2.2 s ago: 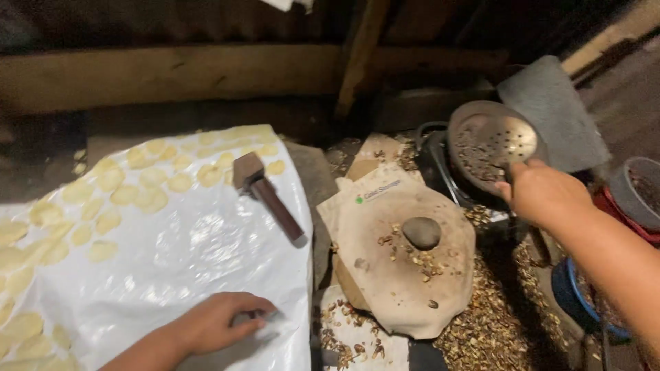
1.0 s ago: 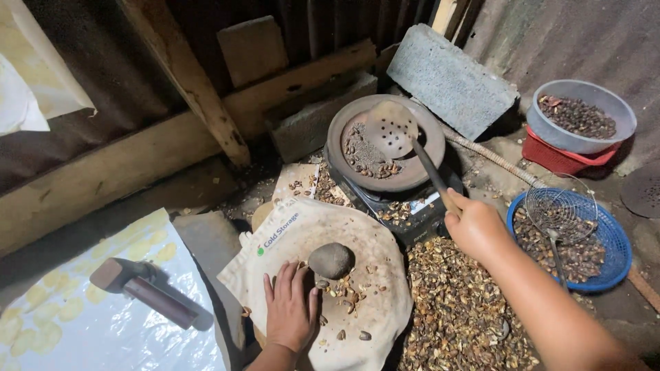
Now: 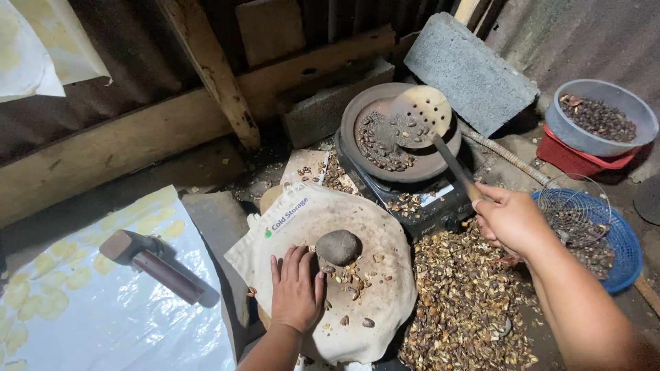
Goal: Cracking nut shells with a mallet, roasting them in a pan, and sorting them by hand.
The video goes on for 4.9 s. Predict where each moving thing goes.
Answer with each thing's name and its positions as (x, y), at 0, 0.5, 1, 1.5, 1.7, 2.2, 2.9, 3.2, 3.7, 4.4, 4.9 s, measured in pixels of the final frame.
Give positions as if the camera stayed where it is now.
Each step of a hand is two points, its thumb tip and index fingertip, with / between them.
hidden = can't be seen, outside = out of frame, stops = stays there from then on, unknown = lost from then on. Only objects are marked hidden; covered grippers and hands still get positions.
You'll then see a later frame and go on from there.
perforated metal skimmer with wooden handle: (439, 144) (426, 163) (452, 137) (421, 136) (424, 122) (405, 163) (434, 149) (431, 140) (444, 139) (428, 161) (442, 144)
right hand: (478, 205)/(476, 187) (483, 201)/(471, 190) (499, 174)/(493, 170) (462, 180)/(456, 170) (475, 192)/(470, 170) (457, 190)/(445, 184) (477, 226)/(476, 200) (465, 219)/(464, 194) (466, 213)/(468, 190) (471, 205)/(460, 193) (473, 211)/(475, 190)

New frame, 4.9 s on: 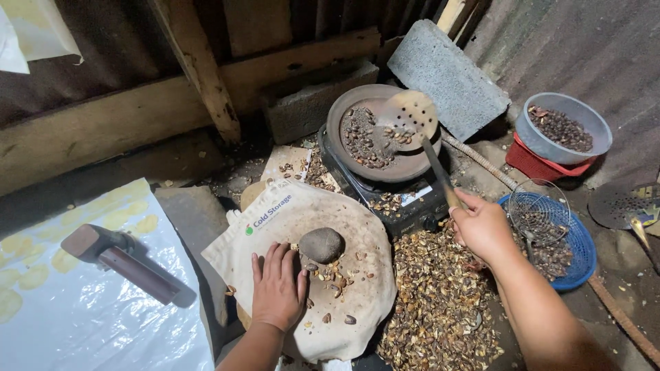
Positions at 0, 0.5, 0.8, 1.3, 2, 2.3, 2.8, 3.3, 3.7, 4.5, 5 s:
perforated metal skimmer with wooden handle: (428, 147) (395, 169) (400, 163) (393, 164) (388, 159) (352, 203) (394, 135) (384, 149) stops
round grey stone: (321, 245) (321, 245) (321, 245) (321, 245) (321, 245) (321, 245) (321, 245) (329, 233) (298, 260) (293, 256) (300, 259)
left hand: (304, 271)/(292, 249) (306, 270)/(294, 246) (308, 268)/(296, 246) (324, 299)/(324, 283) (304, 258)/(270, 232) (306, 254)/(268, 225) (285, 260)/(275, 243) (299, 263)/(292, 259) (292, 263)/(282, 248) (288, 263)/(285, 258) (287, 264)/(283, 260)
right hand: (453, 213)/(456, 193) (446, 209)/(433, 198) (439, 207)/(435, 206) (450, 211)/(445, 203) (457, 229)/(454, 210) (453, 276)/(442, 246) (407, 200)/(410, 179) (325, 244)/(324, 224) (302, 272)/(301, 246) (298, 262)/(297, 237) (304, 271)/(301, 248)

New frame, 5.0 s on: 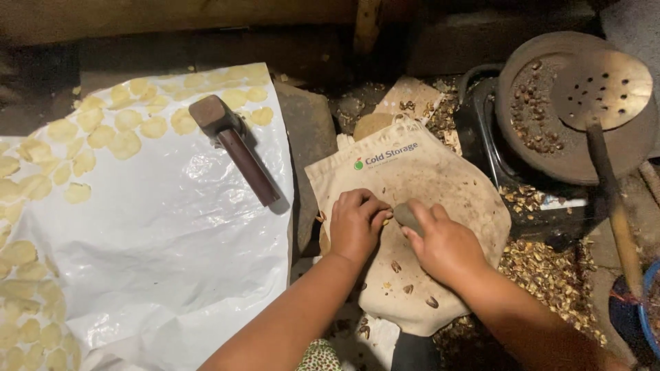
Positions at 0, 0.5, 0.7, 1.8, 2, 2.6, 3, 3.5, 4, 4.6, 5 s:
round grey stone: (409, 216) (409, 197) (399, 207) (417, 209) (402, 198) (390, 199) (402, 202) (411, 212) (395, 209) (395, 195) (395, 210)
left hand: (388, 214)/(385, 209) (377, 214)/(381, 199) (379, 211)/(378, 203) (386, 211)/(381, 205) (382, 210)/(379, 204) (369, 213)/(370, 198) (371, 212)/(372, 203) (388, 218)/(385, 211) (370, 213)/(370, 206) (362, 215)/(364, 204) (373, 217)/(369, 212)
right hand: (408, 230)/(411, 204) (406, 208)/(414, 184) (400, 219)/(405, 192) (417, 222)/(422, 196) (406, 218)/(406, 187) (392, 215)/(391, 188) (398, 205)/(412, 190) (409, 215)/(414, 196) (395, 219)/(397, 198) (394, 210)/(399, 183) (394, 222)/(397, 197)

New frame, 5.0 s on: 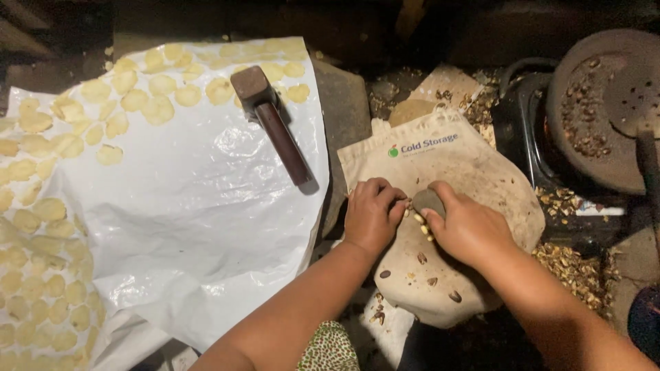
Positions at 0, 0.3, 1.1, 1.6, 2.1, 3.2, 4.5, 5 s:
round grey stone: (428, 203) (416, 203) (399, 196) (398, 196) (484, 192) (478, 190) (489, 200) (489, 200)
left hand: (403, 208)/(399, 203) (388, 205)/(393, 191) (384, 203)/(380, 185) (390, 210)/(383, 200) (414, 274)/(414, 265) (413, 225)/(411, 213) (401, 232)/(394, 224) (396, 209)/(395, 212)
right hand: (426, 215)/(431, 189) (420, 213)/(422, 185) (402, 209)/(402, 181) (400, 212)/(404, 187) (477, 219)/(481, 189) (480, 213)/(468, 186) (437, 229)/(434, 224) (432, 223)/(428, 218)

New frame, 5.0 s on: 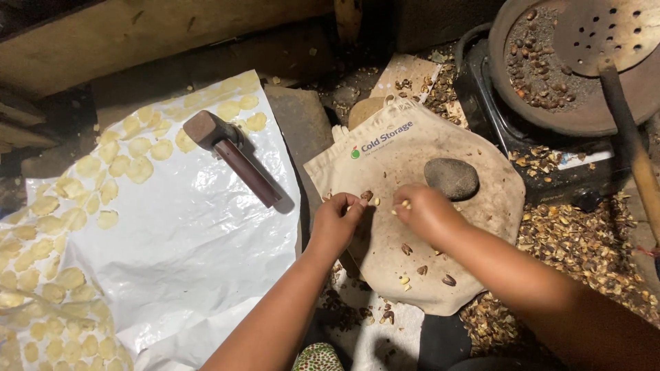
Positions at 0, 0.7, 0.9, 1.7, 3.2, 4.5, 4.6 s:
brown mallet: (227, 151) (227, 151) (227, 151) (227, 151) (211, 115) (232, 94) (210, 66)
handful of pale nut kernels: (375, 203) (364, 206) (351, 215) (382, 223) hidden hidden hidden
left hand: (363, 206)/(364, 208) (355, 191)/(361, 192) (347, 196)/(357, 197) (371, 207)/(390, 196) (191, 156)/(195, 148) (231, 145)/(227, 143) (245, 141)/(238, 141)
right hand: (401, 210)/(397, 206) (410, 255)/(409, 249) (399, 217)/(400, 211) (413, 225)/(403, 215) (224, 131)/(241, 127) (241, 107)/(268, 115) (226, 81)/(255, 89)

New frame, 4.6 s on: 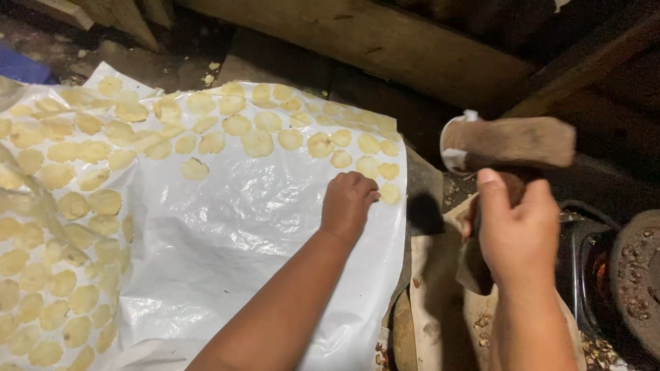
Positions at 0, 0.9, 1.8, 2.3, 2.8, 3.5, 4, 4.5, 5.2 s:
brown mallet: (503, 170) (415, 194) (389, 202) (521, 163) (399, 195) (474, 147) (404, 171) (390, 172) (398, 204)
left hand: (380, 196)/(374, 190) (351, 203)/(349, 199) (346, 196)/(348, 192) (365, 194)/(359, 190) (343, 205)/(337, 195) (347, 184)/(347, 153) (336, 191)/(340, 185) (329, 170)/(332, 160) (337, 166)/(336, 162)
right hand: (478, 176)/(490, 195) (402, 199)/(427, 202) (380, 214)/(410, 211) (482, 172)/(490, 176) (380, 205)/(401, 209) (440, 166)/(446, 176) (383, 181)/(400, 191) (381, 186)/(401, 180) (384, 223)/(409, 215)

